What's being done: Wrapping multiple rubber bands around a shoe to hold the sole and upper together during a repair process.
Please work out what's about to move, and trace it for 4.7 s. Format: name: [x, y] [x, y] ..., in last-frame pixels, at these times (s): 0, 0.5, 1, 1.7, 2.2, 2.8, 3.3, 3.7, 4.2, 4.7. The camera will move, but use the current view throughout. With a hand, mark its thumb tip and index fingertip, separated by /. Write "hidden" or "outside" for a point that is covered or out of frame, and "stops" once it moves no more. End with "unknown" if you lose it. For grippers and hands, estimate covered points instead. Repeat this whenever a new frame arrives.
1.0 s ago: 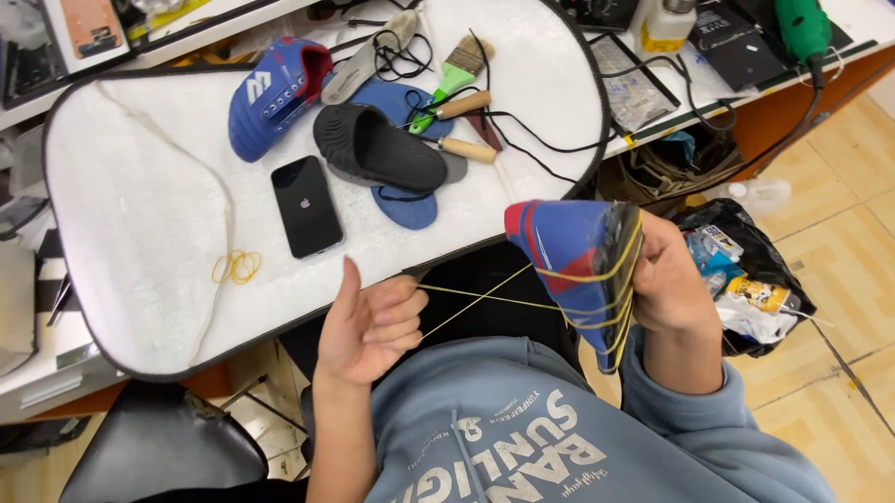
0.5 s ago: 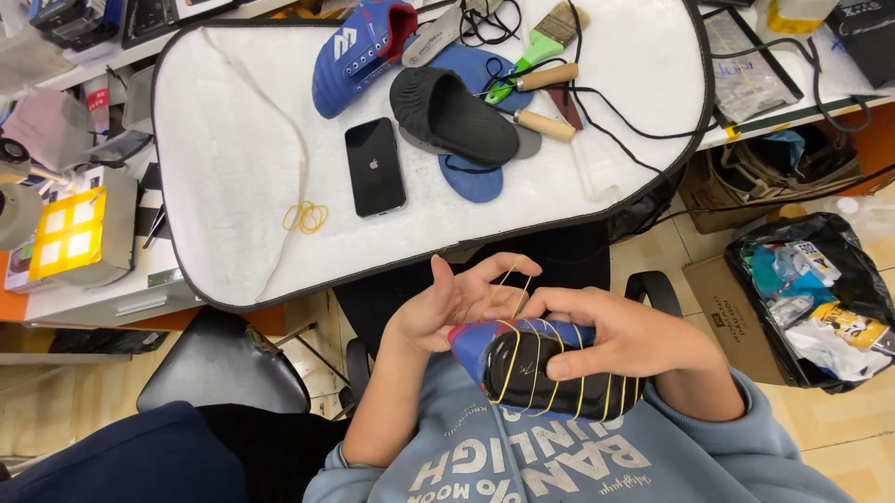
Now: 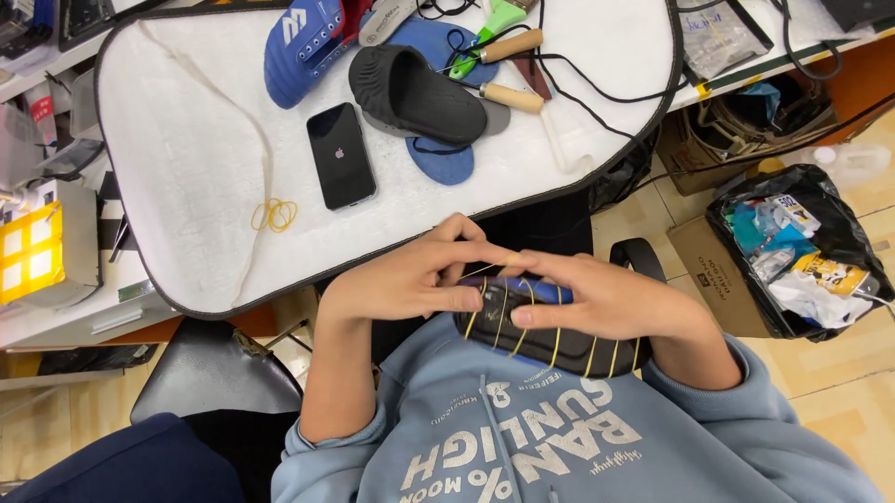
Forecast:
blue and red shoe with black sole: [552, 326] [561, 316] [544, 254] [556, 245] [558, 261] [547, 293] [533, 328] [543, 305] [527, 283] [524, 286]
yellow rubber band: [492, 277] [473, 281] [499, 261] [488, 264] [479, 262] [468, 298] [469, 296] [482, 294] [485, 273] [478, 278]
left hand: [483, 301]/[515, 260] [447, 340]/[513, 239] [510, 328]/[496, 295] [465, 326]/[461, 317] [446, 304]/[446, 310] [424, 272]/[435, 302] [432, 290]/[477, 281] [468, 306]/[477, 280] [467, 282]/[483, 255] [464, 280]/[476, 258]
right hand: [514, 322]/[491, 274] [550, 301]/[519, 268] [529, 241]/[536, 202] [558, 234]/[566, 184] [579, 226]/[563, 199] [585, 279]/[554, 262] [553, 333]/[517, 288] [546, 317]/[524, 267] [526, 299]/[530, 242] [524, 300]/[527, 246]

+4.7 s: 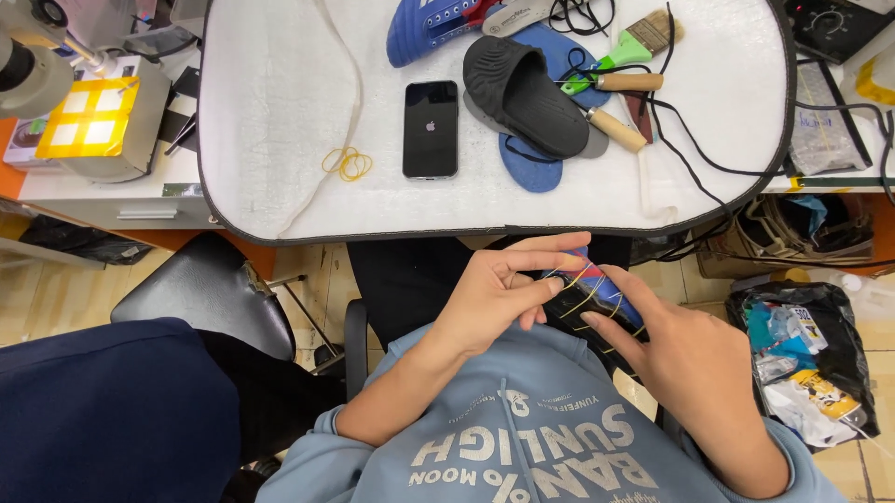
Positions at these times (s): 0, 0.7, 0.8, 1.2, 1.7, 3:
blue and red shoe with black sole: [597, 307] [570, 272] [576, 266] [708, 272] [584, 285] [645, 226]
yellow rubber band: [578, 284] [559, 256] hidden hidden hidden hidden
left hand: [562, 282]/[582, 264] [575, 301]/[573, 270] [570, 298]/[543, 272] [492, 243]/[475, 221] [340, 169]/[338, 169] [391, 181]/[390, 168]
right hand: [593, 321]/[612, 271] [569, 294]/[587, 247] [570, 284]/[596, 239] [732, 260]/[753, 234] [589, 292]/[597, 245] [636, 263]/[628, 221]

